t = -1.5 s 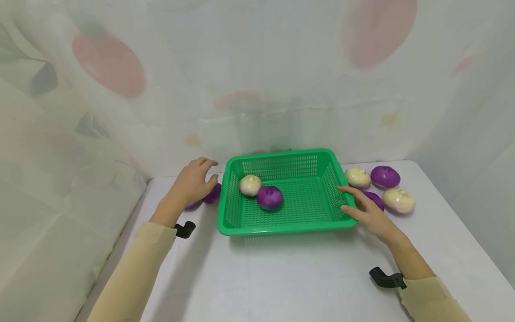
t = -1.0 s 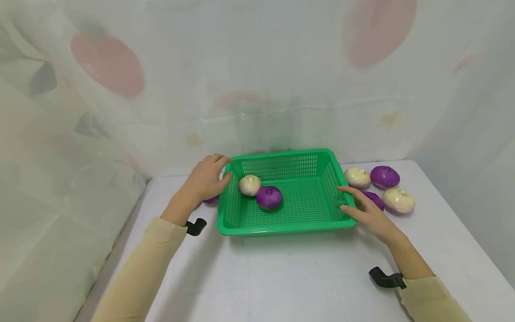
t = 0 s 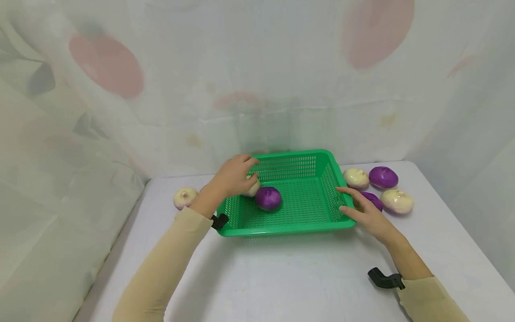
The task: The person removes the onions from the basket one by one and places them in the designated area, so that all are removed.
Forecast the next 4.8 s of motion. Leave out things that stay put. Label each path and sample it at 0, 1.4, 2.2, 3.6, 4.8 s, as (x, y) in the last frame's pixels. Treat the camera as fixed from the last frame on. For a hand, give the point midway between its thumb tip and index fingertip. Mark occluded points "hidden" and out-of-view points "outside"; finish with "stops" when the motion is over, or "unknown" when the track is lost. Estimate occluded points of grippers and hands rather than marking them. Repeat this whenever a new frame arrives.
white onion: (250, 186) hidden hidden (245, 177) (209, 183)
left hand: (252, 169) (255, 179) (256, 185) (247, 179) (210, 184)

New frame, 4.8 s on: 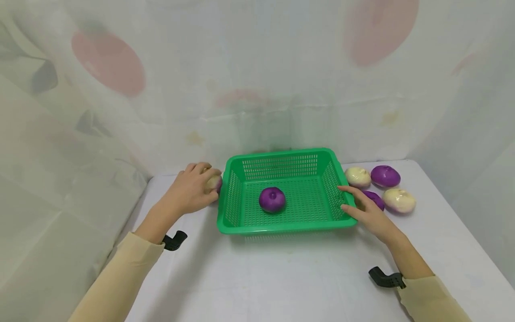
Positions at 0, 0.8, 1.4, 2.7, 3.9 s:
white onion: (211, 182) (207, 194) (208, 206) (209, 212) (209, 213)
left hand: (211, 182) (206, 196) (209, 208) (207, 205) (234, 188)

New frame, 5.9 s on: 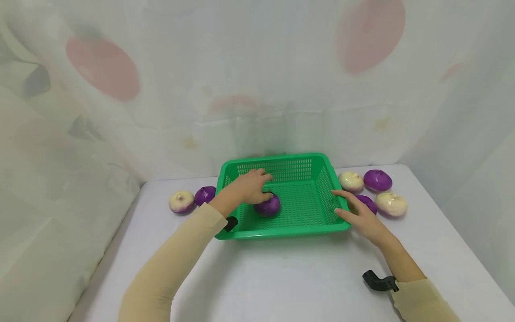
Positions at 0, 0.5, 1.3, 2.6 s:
purple onion: (267, 205) (267, 205) (271, 201) (251, 185)
left hand: (268, 188) (270, 193) (271, 202) (250, 186)

